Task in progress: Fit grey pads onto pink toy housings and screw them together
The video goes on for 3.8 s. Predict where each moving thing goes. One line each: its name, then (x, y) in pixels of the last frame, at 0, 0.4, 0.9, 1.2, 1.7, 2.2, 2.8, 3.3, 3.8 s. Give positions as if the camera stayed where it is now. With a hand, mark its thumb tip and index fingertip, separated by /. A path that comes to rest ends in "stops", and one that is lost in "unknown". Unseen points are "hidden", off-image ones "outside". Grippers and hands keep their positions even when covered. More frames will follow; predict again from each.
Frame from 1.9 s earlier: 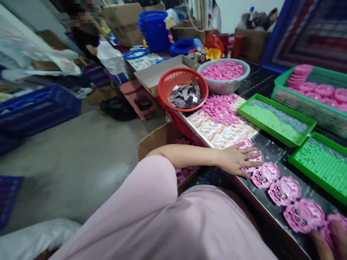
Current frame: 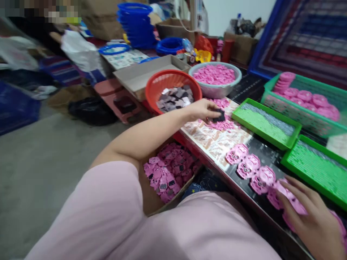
dark grey pad: hidden hidden hidden hidden hidden (321, 216) (329, 221) (301, 218) hidden
light grey pad: hidden hidden hidden hidden hidden hidden hidden (278, 192) (286, 194)
left hand: (220, 117)/(220, 116) (300, 196)/(283, 191) (330, 223)/(334, 222) (320, 219)/(323, 214) (324, 222)/(326, 224) (318, 217)/(318, 218) (321, 220)/(320, 223) (292, 200)/(291, 194) (296, 205)/(316, 181)
right hand: (276, 194)/(276, 182) (282, 191)/(287, 175) outside outside outside outside (341, 229)/(339, 223) (297, 205)/(296, 207) (302, 199)/(303, 187)

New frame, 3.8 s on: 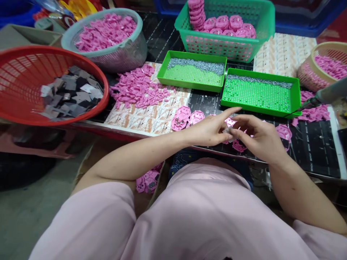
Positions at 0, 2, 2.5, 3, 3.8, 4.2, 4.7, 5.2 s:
grey pad: hidden hidden hidden (119, 81) (209, 132) (209, 133) stops
black pad: hidden hidden hidden hidden (195, 126) (197, 134) (195, 126) (191, 128)
left hand: (232, 137)/(241, 108) (79, 98)/(85, 97) (86, 106)/(90, 102) (111, 89)/(113, 87) (188, 125)/(194, 124) (194, 138)/(195, 136) (134, 121)/(139, 116) (39, 80)/(51, 75)

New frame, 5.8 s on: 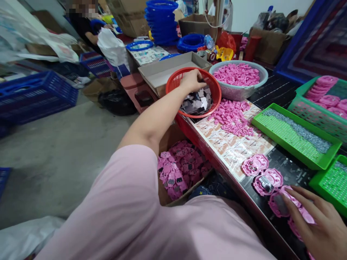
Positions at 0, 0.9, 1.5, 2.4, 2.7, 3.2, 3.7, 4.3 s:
black pad: hidden (252, 163) (249, 158) (245, 151) stops
left hand: (203, 86)/(200, 80) (252, 160)/(257, 157) (284, 183)/(288, 175) (292, 224)/(317, 230) (284, 207)/(305, 210) (294, 206)/(311, 198) outside outside
right hand: (286, 205)/(284, 189) (310, 224)/(310, 210) unknown

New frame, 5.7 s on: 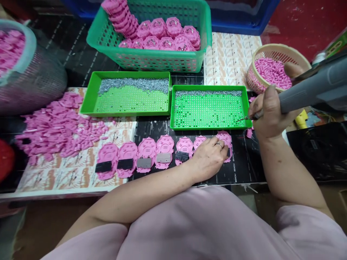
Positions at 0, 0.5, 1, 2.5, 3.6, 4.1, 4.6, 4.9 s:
grey electric screwdriver: (301, 94) (301, 96) hidden (336, 115) hidden hidden hidden hidden
left hand: (227, 155)/(224, 149) (229, 156)/(225, 149) (229, 155)/(224, 150) (228, 155)/(225, 151) (232, 143)/(233, 143) (228, 154)/(226, 154) (231, 159)/(223, 156) (220, 153)/(223, 151)
right hand: (255, 95)/(258, 71) (267, 89)/(272, 89) unknown

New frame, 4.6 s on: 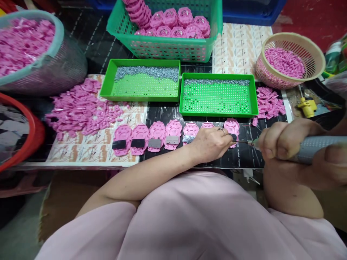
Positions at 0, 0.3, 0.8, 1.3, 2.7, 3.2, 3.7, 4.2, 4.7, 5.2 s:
grey electric screwdriver: (319, 139) (320, 144) (304, 135) (293, 129) (291, 121) (286, 71) (276, 93) (294, 107) (297, 115) (306, 122)
left hand: (235, 142)/(227, 141) (224, 138)/(227, 136) (233, 146)/(227, 142) (231, 144)/(228, 142) (233, 146)/(232, 136) (233, 142)/(233, 134) (225, 121)/(228, 115) (225, 130)/(226, 128) (226, 136)/(220, 133) (229, 134)/(223, 134)

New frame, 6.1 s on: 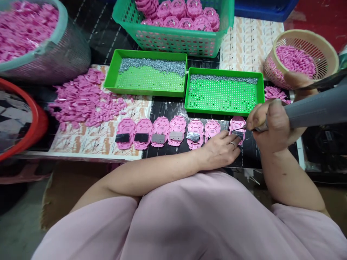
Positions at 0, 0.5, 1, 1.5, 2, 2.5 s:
grey electric screwdriver: (306, 112) (307, 121) (308, 130) (307, 161) (286, 156) (293, 150)
pink toy housing: (237, 130) (237, 129) (237, 132) (233, 138) stops
left hand: (239, 148)/(234, 148) (240, 152)/(236, 151) (238, 147)/(233, 146) (231, 145)/(224, 141) (219, 148)/(219, 135) (216, 145)/(211, 137)

